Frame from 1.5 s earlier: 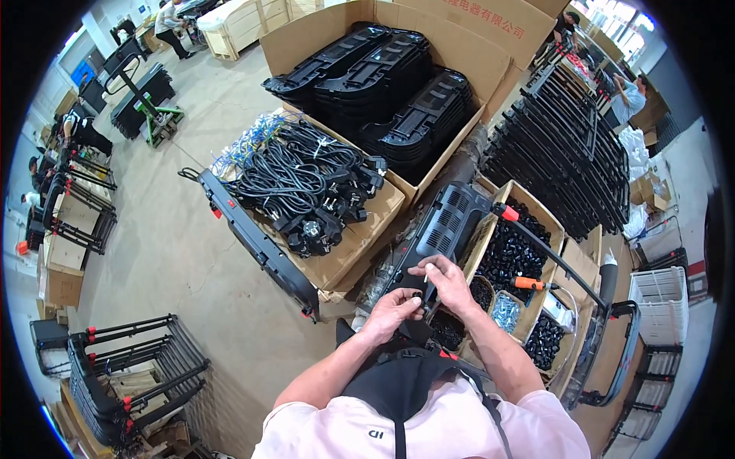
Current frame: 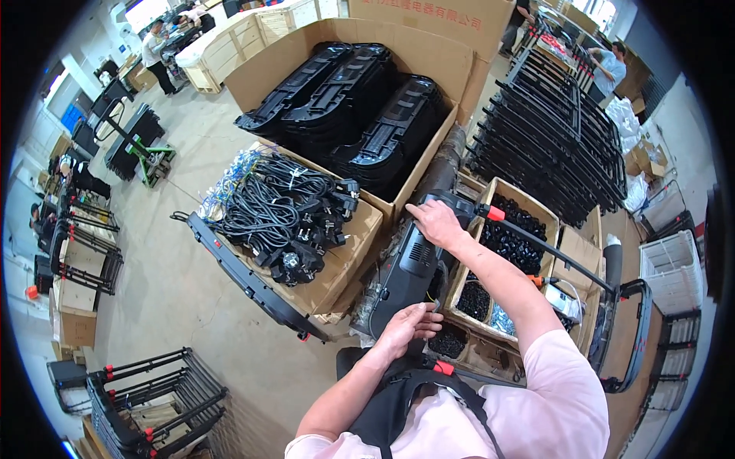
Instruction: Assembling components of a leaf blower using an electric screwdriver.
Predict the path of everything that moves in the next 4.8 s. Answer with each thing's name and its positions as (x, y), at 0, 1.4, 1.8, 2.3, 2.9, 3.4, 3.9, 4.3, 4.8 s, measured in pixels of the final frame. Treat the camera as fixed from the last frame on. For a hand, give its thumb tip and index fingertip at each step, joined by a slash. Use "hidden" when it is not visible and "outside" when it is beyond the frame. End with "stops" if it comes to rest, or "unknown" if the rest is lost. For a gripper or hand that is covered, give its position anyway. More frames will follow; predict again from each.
orange electric screwdriver: (536, 281) (536, 281) (536, 281) (524, 273) (543, 279) (535, 280) (513, 270) (486, 229) (453, 198)
handful of small black screws: hidden hidden (455, 294) (462, 303) (461, 314) (451, 285) (444, 278) (443, 288) (434, 289)
left hand: (423, 304)/(436, 307) (455, 282)/(458, 288) (458, 280)/(465, 289) (466, 287)/(471, 291) (466, 301)/(471, 302) (448, 266)/(456, 270) (439, 259)/(449, 260) (441, 268)/(447, 269) (433, 270)/(443, 270)
right hand: (419, 222)/(412, 208) (464, 297)/(463, 298) (483, 292)/(485, 286) (508, 272)/(517, 272) (518, 279)/(526, 270) (504, 285)/(512, 265) (489, 277)/(498, 256) (467, 236)/(477, 216) (440, 205)/(448, 188)

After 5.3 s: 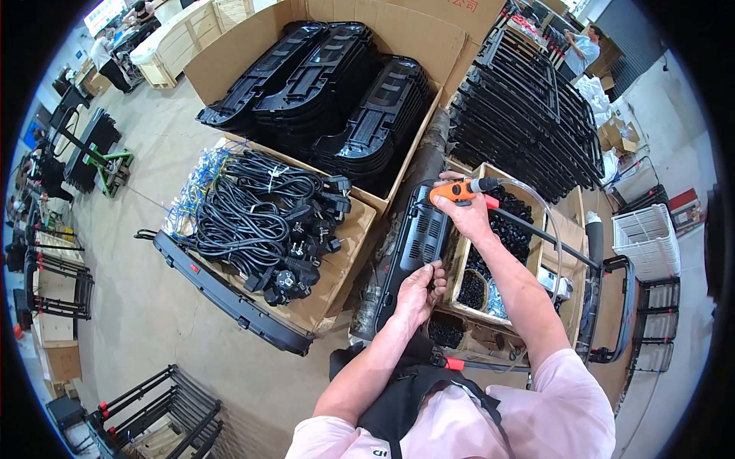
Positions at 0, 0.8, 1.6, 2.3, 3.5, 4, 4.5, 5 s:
orange electric screwdriver: (455, 192) (443, 182) (477, 235) (458, 207) (463, 237) (470, 301) (461, 307) (446, 292)
handful of small black screws: (432, 283) (424, 269) (420, 259) (441, 299) (416, 308) (410, 314) (404, 319) (413, 327)
left hand: (428, 265)/(439, 264) (416, 250)/(427, 249) (406, 241)/(419, 237) (440, 280)/(452, 282) (410, 287)/(421, 285) (399, 295)/(410, 293) (394, 300)/(404, 296) (405, 305)/(420, 307)
right hand: (436, 198)/(443, 179) (429, 198)/(432, 180) (457, 244)/(461, 216) (437, 215)/(443, 193) (442, 247)/(447, 219) (452, 310)/(456, 280) (443, 318)/(448, 286) (427, 301)/(432, 271)

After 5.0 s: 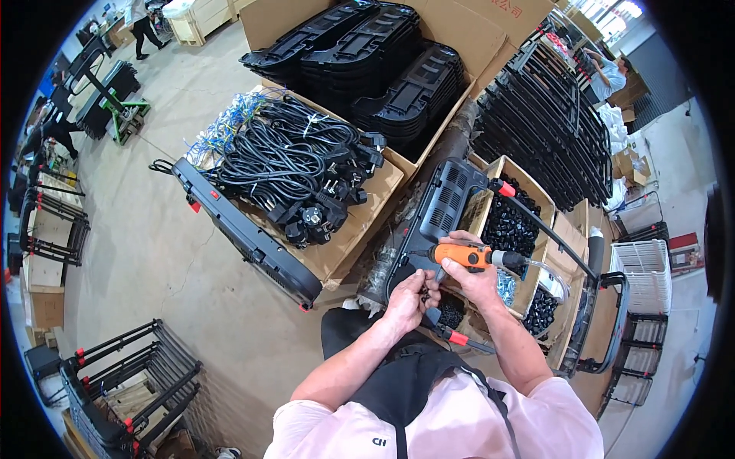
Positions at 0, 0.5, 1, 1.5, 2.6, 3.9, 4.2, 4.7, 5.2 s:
orange electric screwdriver: (465, 256) (460, 256) (447, 250) (473, 278) (457, 279) (545, 355) (515, 399) (472, 342) (474, 330)
handful of small black screws: (423, 295) (416, 297) (414, 295) (410, 293) (411, 293) (455, 282) hidden hidden hidden
left hand: (418, 271)/(432, 275) (416, 278)/(426, 277) (412, 275)/(421, 277) (401, 269)/(412, 273) (404, 273)/(413, 268) (454, 265)/(466, 270) (480, 254)/(480, 253) (465, 329)/(443, 329) (462, 326)/(442, 330)
right hand: (445, 263)/(453, 235) (441, 263)/(446, 236) (428, 260)/(431, 240) (453, 286)/(460, 256) (438, 287)/(447, 259) (533, 355)/(545, 339) (507, 397)/(515, 387) (476, 340)/(469, 339) (482, 374)/(475, 378)

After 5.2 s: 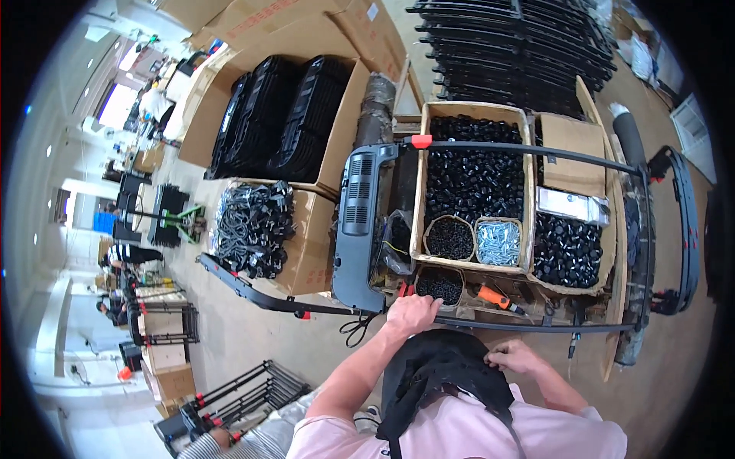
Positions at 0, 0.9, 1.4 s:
black vented housing with tube frame and red clips: (356, 218) (355, 219) (218, 282)
left hand: (440, 302)/(425, 310) (412, 304)/(427, 302) (327, 354)/(342, 349)
right hand: (492, 350)/(487, 355) (492, 134)/(508, 133) (443, 97)/(469, 100)

